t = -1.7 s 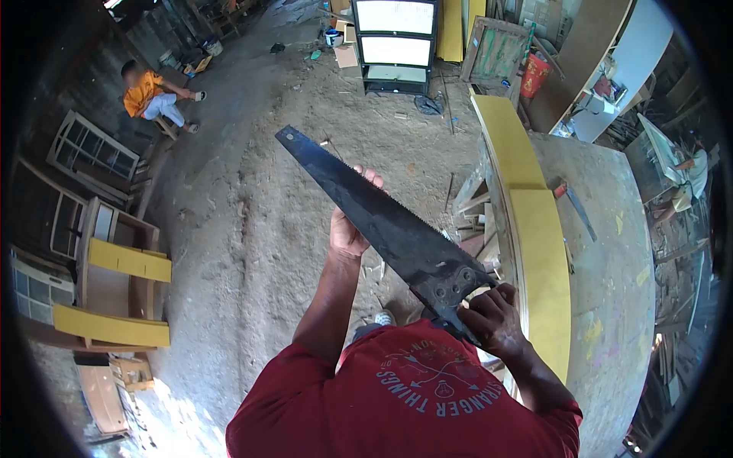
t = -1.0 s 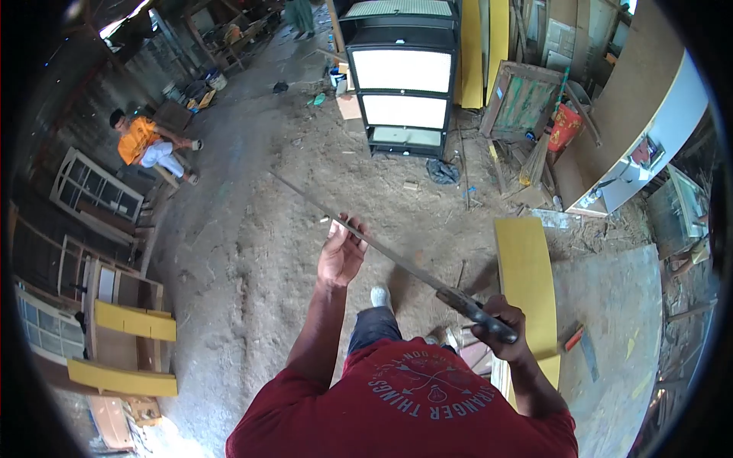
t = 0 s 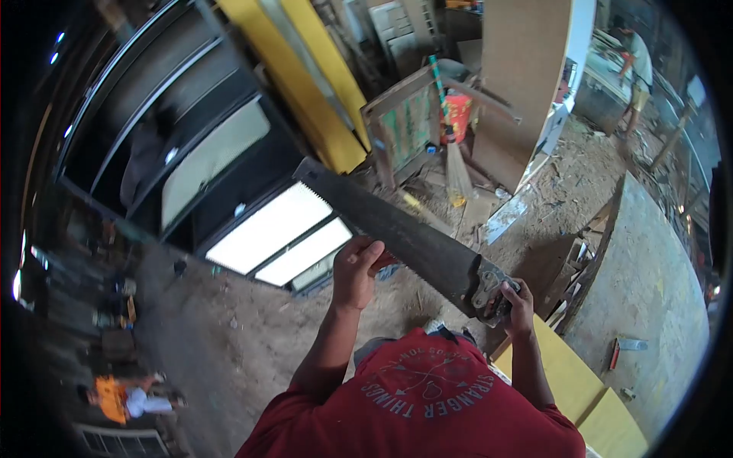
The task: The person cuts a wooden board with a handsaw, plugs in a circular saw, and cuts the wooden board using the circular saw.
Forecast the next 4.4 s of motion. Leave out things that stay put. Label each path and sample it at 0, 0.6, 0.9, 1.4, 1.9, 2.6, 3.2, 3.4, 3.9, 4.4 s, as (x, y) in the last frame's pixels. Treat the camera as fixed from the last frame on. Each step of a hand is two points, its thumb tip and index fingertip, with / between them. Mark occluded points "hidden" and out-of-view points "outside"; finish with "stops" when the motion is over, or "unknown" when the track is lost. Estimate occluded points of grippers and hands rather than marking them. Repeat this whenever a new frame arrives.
handsaw with dark blade: (412, 243) (508, 153) (537, 136) (617, 209) (648, 213) stops
left hand: (375, 241)/(379, 234) (491, 123)/(490, 125) (526, 106)/(527, 107) (557, 128)/(556, 132) (597, 143)/(595, 147) (609, 163)/(608, 165) (584, 211)/(581, 209) (553, 216)/(549, 212) (569, 301)/(569, 302) (553, 306)/(555, 309)
right hand: (505, 283)/(504, 282) (531, 222)/(533, 210) (547, 184)/(547, 190) (611, 215)/(606, 215) (641, 205)/(639, 205) (627, 220)/(626, 225) (479, 412)/(457, 421) outside/(350, 448) (303, 447)/(288, 433) (410, 443)/(409, 441)

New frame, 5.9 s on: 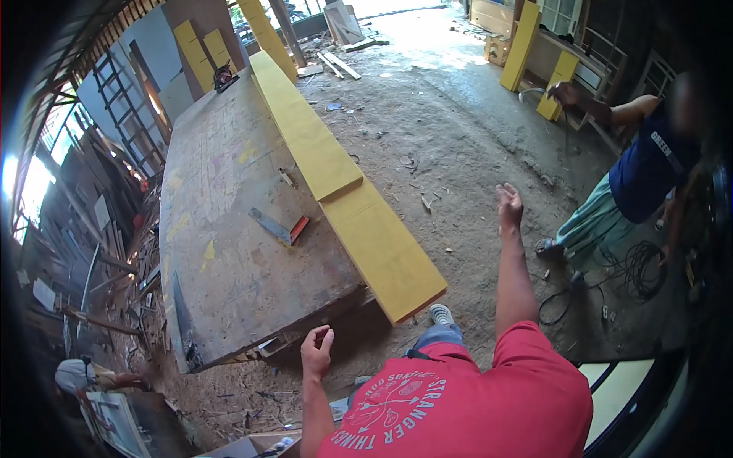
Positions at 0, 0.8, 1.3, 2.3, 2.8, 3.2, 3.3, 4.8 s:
black extension cord with white plug: (636, 266) (446, 190) (326, 357) (181, 440) (143, 424) (108, 398) (97, 387) (88, 378)
left hand: (331, 333)/(329, 328) (428, 263)/(415, 260) (309, 367)/(295, 355) (137, 438)/(132, 433) (98, 426)/(96, 423) (91, 403)/(93, 399) (92, 391)/(93, 390) (80, 374)/(77, 369)
right hand: (498, 186)/(505, 184) (462, 148)/(460, 165) (331, 358)/(314, 366) (191, 436)/(194, 435) (171, 400)/(183, 397) (125, 377)/(133, 383) (108, 375)/(115, 380) (94, 369)/(98, 367)

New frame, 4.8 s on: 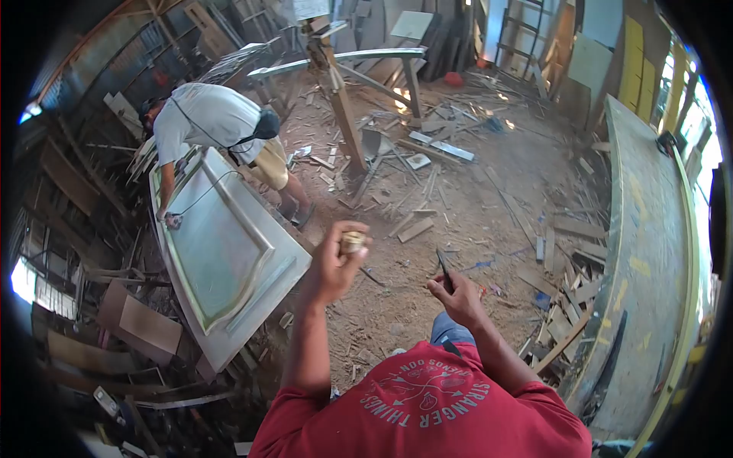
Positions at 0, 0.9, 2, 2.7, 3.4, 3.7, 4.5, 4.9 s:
black extension cord with white plug: (372, 275) (331, 108) (306, 65) (303, 63) (303, 64) (308, 67) (307, 71) (313, 73)
left hand: (363, 252)/(358, 225) (285, 55)/(276, 54) (296, 22)/(293, 17) stops
right hand: (430, 285)/(437, 282) (404, 157)/(406, 160) (355, 99)/(358, 105) (352, 100)/(354, 106) (349, 100)/(351, 106) (352, 101)/(355, 107) (347, 105)/(350, 111) (348, 110)/(353, 115)

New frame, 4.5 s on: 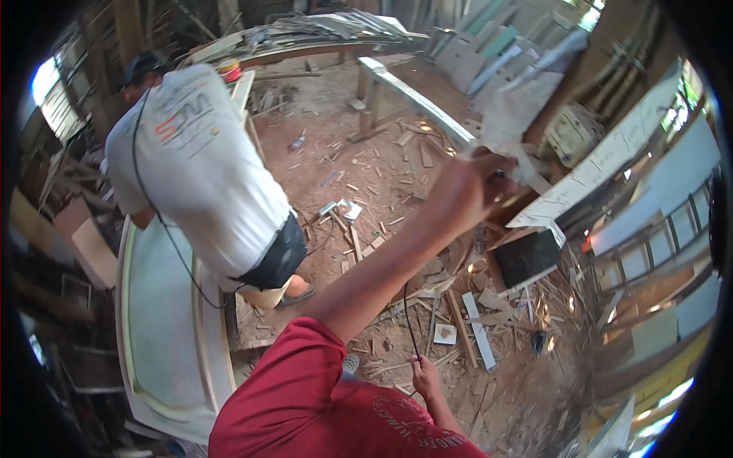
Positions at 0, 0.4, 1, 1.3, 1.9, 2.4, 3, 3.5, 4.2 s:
black extension cord with white plug: (405, 292) (412, 306) outside stops
left hand: (510, 185)/(511, 165) (506, 184)/(504, 169) (497, 340)/(498, 320) outside/(415, 455) outside outside unknown
right hand: (413, 358)/(411, 360) (410, 358)/(410, 361) (420, 446)/(422, 443) outside outside unknown

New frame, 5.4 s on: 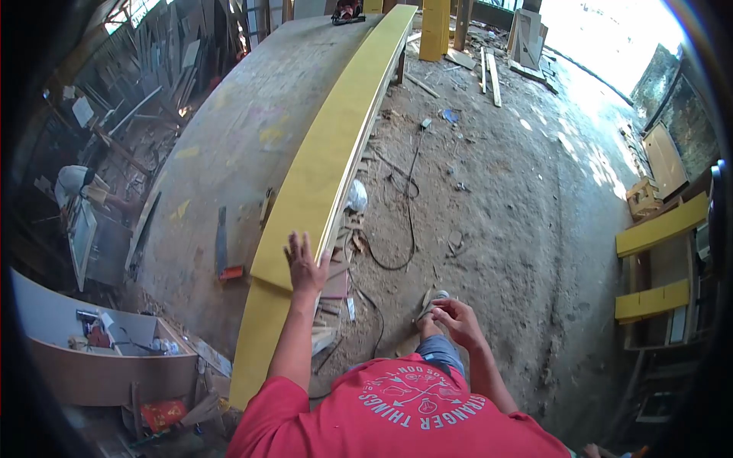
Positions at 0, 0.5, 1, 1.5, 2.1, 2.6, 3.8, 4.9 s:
red and black corded circular saw: (347, 11) (347, 11) (347, 11) (347, 11) (347, 11) (346, 13) (387, 6) (391, 7)
left hand: (327, 251)/(303, 232) (324, 196)/(295, 199) (361, 81)/(339, 78) (386, 46)/(368, 43) (380, 27)/(365, 27) (380, 26)/(364, 28) (382, 22)/(373, 25) (383, 1)/(380, 3)
right hand: (436, 310)/(434, 304) (457, 150)/(453, 152) (433, 75)/(431, 78) (423, 30)/(421, 33) outside (345, 4)/(347, 5) outside outside

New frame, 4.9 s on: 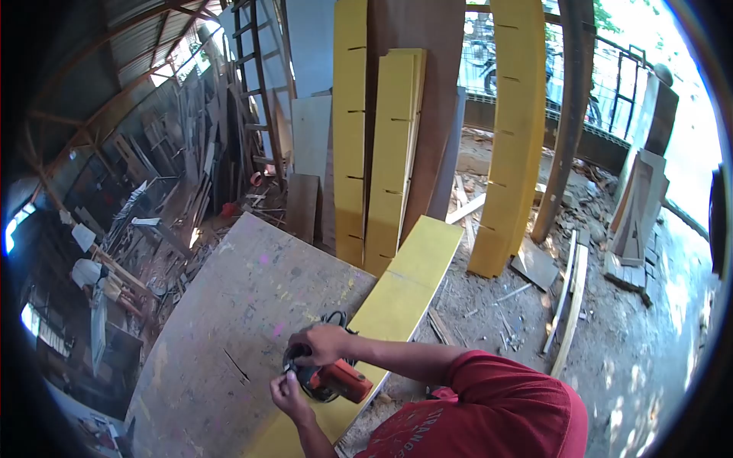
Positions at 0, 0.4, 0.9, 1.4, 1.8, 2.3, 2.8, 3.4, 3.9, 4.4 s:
left hand: (291, 375)/(286, 374) (326, 393)/(298, 374) (331, 410)/(343, 410) (226, 433)/(237, 421) (308, 427)/(305, 417) (321, 430)/(340, 434) (285, 447)/(284, 437) (324, 439)/(340, 443) (313, 447)/(322, 440) outside
right hand: (300, 362)/(294, 346) (333, 285)/(342, 282) (346, 437)/(343, 433) (328, 420)/(318, 403) (336, 285)/(341, 280) (335, 441)/(333, 444) (280, 346)/(274, 328) (330, 442)/(332, 449) (287, 416)/(268, 402) (298, 391)/(287, 375)

